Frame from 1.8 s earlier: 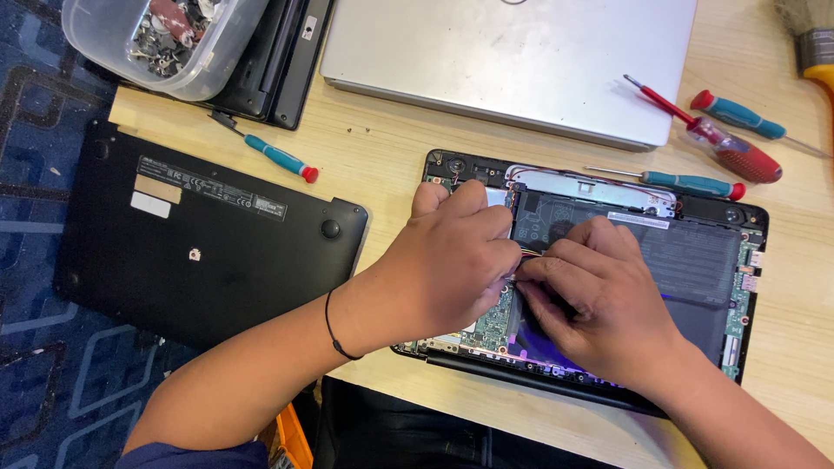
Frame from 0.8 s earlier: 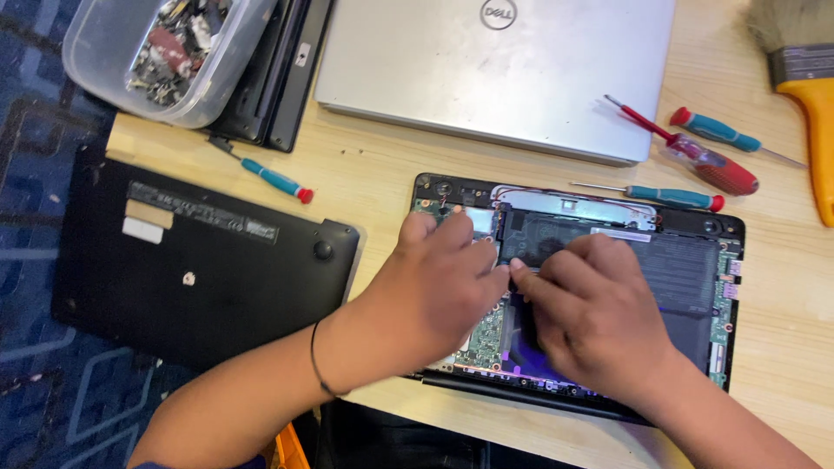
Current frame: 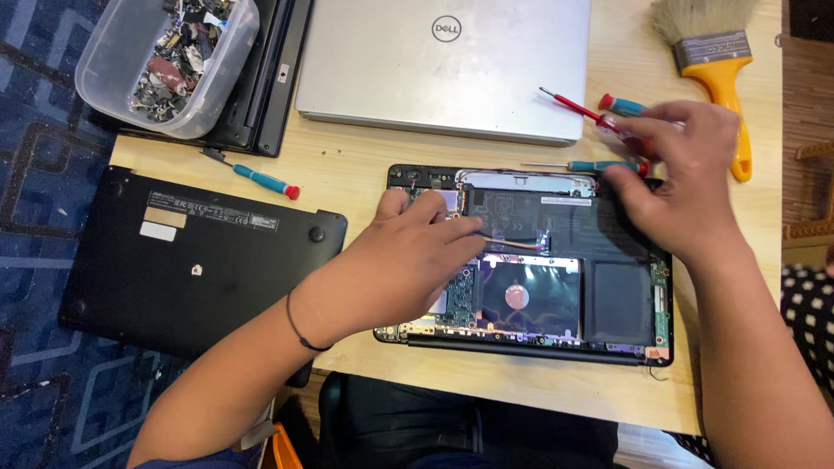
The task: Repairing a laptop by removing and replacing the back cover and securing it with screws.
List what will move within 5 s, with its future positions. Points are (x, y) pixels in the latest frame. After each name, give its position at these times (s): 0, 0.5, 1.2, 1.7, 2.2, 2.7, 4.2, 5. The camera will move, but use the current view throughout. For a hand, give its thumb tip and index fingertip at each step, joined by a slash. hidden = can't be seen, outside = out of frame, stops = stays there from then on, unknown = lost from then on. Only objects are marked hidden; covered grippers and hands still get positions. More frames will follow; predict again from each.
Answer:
black laptop back cover: (201, 271) (206, 279) (213, 288) (214, 271) (334, 239) (461, 244) (528, 221) (508, 197)
left hand: (440, 270)/(473, 248) (245, 371)/(261, 241) (300, 314)/(325, 219) (301, 206)/(288, 213) (420, 114)/(423, 120) (361, 154)/(362, 138) (365, 93)/(370, 50) (402, 179)/(434, 81)
right hand: (606, 167)/(616, 125) (598, 181)/(594, 131) (602, 175)/(598, 139) (599, 177)/(591, 135) (475, 224)/(439, 166) (592, 236)/(614, 132) (725, 205)/(727, 178) (717, 138)/(685, 98)

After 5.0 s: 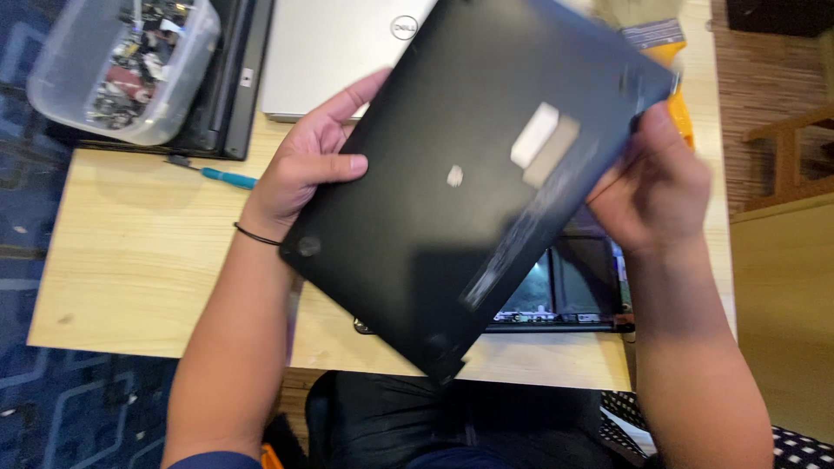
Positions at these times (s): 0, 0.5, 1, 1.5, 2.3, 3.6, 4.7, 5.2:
black laptop back cover: (472, 182) (448, 165) (417, 134) (465, 193) (469, 218) (466, 235) (469, 238) (465, 226)
black Asus laptop: (547, 287) (547, 287) (547, 287) (547, 287) (547, 287) (465, 248) (468, 249) (464, 233)
left hand: (366, 165)/(391, 74) (258, 74)/(322, 41) (270, 92)/(255, 25) (349, 133)/(365, 95) (368, 138)/(381, 123) (385, 148)/(375, 148) (379, 160)/(346, 154) (348, 128)/(357, 122)
right hand: (650, 111)/(620, 78) (610, 150)/(605, 103) (565, 142)/(576, 125) (612, 134)/(609, 103) (595, 154)/(585, 117) (565, 164)/(573, 154) (566, 163)/(592, 153) (600, 143)/(583, 138)

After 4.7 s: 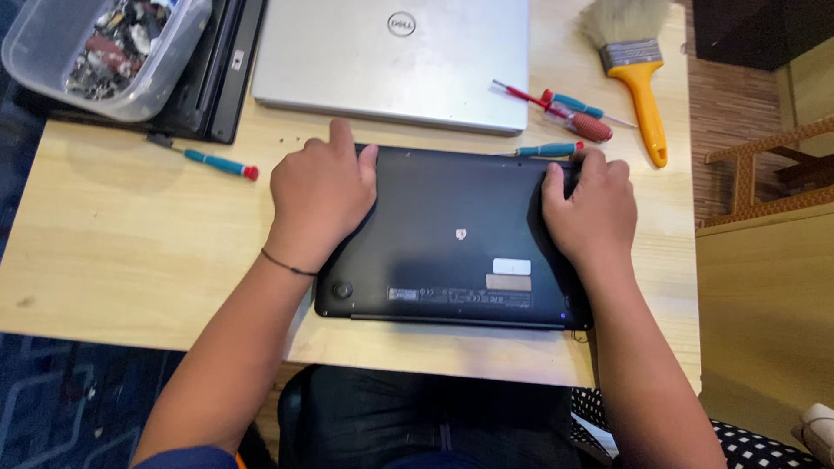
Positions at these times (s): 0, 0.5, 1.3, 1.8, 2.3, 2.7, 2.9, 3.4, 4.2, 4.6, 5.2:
black laptop back cover: (457, 236) (454, 224) (475, 240) (469, 241) (461, 246) (468, 254) (467, 255) (460, 260) (467, 288) (485, 326) (505, 217)
black Asus laptop: (457, 245) (454, 229) (474, 239) (468, 240) (461, 245) (468, 254) (467, 255) (460, 260) (465, 297) (482, 342) (494, 271)
left hand: (374, 154)/(340, 146) (344, 119)/(353, 114) (355, 122)/(376, 126) (378, 138)/(389, 127) (366, 153)/(363, 154) (378, 160)/(363, 155) (392, 164)/(376, 157) (339, 247)/(345, 209) (311, 326)/(329, 294) (268, 346)/(277, 266) (259, 155)/(296, 183)
right hand: (553, 168)/(577, 161) (585, 152)/(569, 147) (402, 110)/(425, 152) (408, 126)/(425, 132) (508, 262)/(482, 219) (534, 287)/(528, 232) (536, 286)/(528, 233) (619, 290)/(609, 264) (596, 370)/(612, 359) (700, 403)/(697, 335) (786, 219)/(692, 223)

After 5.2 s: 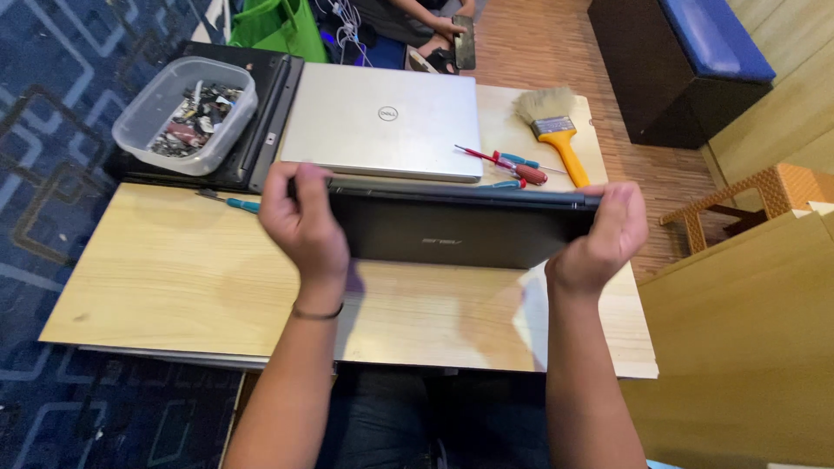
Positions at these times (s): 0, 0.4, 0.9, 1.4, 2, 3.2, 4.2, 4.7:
black laptop back cover: (456, 190) hidden hidden hidden (459, 195) (433, 270) (428, 252) (428, 252)
black Asus laptop: (453, 228) (448, 197) (451, 198) (450, 209) (459, 221) (433, 275) (428, 252) (428, 252)
left hand: (306, 161)/(325, 183) (304, 112)/(324, 151) (401, 135)/(398, 148) (409, 130)/(398, 156) (417, 204)/(391, 192) (387, 314)/(389, 308) (453, 279)/(466, 235) (432, 236)/(445, 219)
right hand: (627, 185)/(584, 202) (609, 121)/(581, 148) (419, 134)/(439, 150) (453, 165)/(473, 167) (520, 198)/(531, 201) (497, 331)/(470, 311) (522, 181)/(520, 167) (508, 195)/(505, 182)

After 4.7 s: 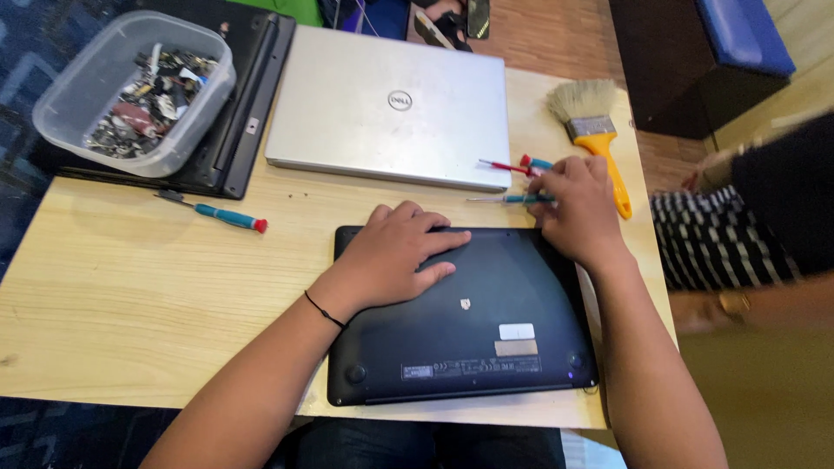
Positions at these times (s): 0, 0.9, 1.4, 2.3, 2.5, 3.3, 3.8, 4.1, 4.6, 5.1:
teal screwdriver with red cap: (521, 199) (541, 387) (533, 384) (470, 385) hidden hidden hidden (482, 292) (409, 194) (400, 197)
red screwdriver: (524, 169) (524, 169) (524, 169) (524, 169) (524, 169) (524, 169) (524, 169) (524, 169) (539, 168) (575, 351)
left hand: (452, 268)/(466, 244) (451, 242)/(454, 221) (450, 239)/(454, 221) (468, 349)/(506, 350) (490, 383)/(492, 382) (497, 385)/(498, 360) (482, 369)/(490, 370) (487, 307)/(492, 284) (388, 202)/(402, 187) (387, 196)/(400, 185)
right hand: (534, 208)/(533, 194) (553, 378)/(558, 346) (539, 377)/(546, 346) (543, 398)/(517, 398) (564, 399)/(525, 398) (525, 385)/(459, 366) (483, 369)/(511, 355) (584, 240)/(568, 239) (555, 193)/(556, 166) (598, 369)/(593, 354)

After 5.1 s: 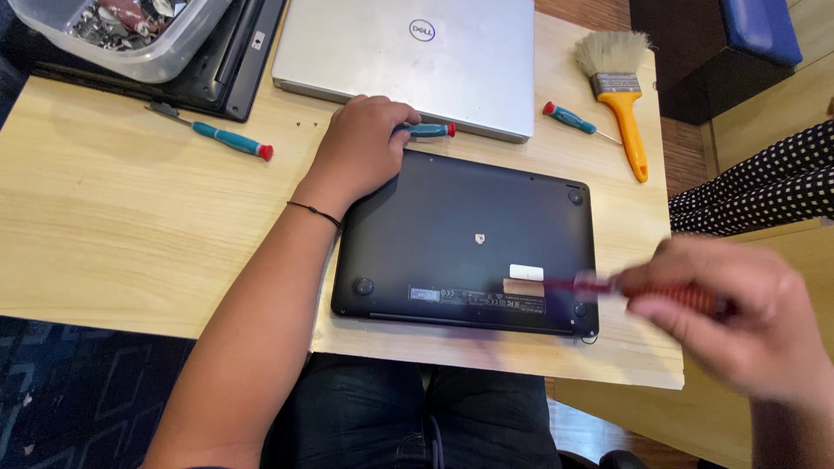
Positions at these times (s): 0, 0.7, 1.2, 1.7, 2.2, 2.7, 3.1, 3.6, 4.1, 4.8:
teal screwdriver with red cap: (422, 130) (427, 146) (435, 148) (409, 143) stops
red screwdriver: (612, 287) (566, 328) (565, 325) (538, 321) (489, 301) (508, 304) (503, 297) (498, 289) (500, 282) (682, 349)
left hand: (404, 132)/(419, 122) (409, 132)/(423, 127) (427, 146)/(438, 139) (446, 160)/(455, 146) (514, 330)/(509, 338) (523, 336)/(525, 323) (527, 345)/(543, 319) (516, 324)/(540, 303) (504, 313)/(501, 318) (492, 334)/(549, 308)
right hand: (628, 310)/(623, 296) (567, 343)/(555, 329) (565, 340)/(555, 330) (563, 350)/(555, 331) (517, 346)/(528, 313) (530, 339)/(551, 344) (565, 347)/(538, 334) (575, 354)/(521, 327) (559, 356)/(511, 341) (688, 359)/(671, 347)

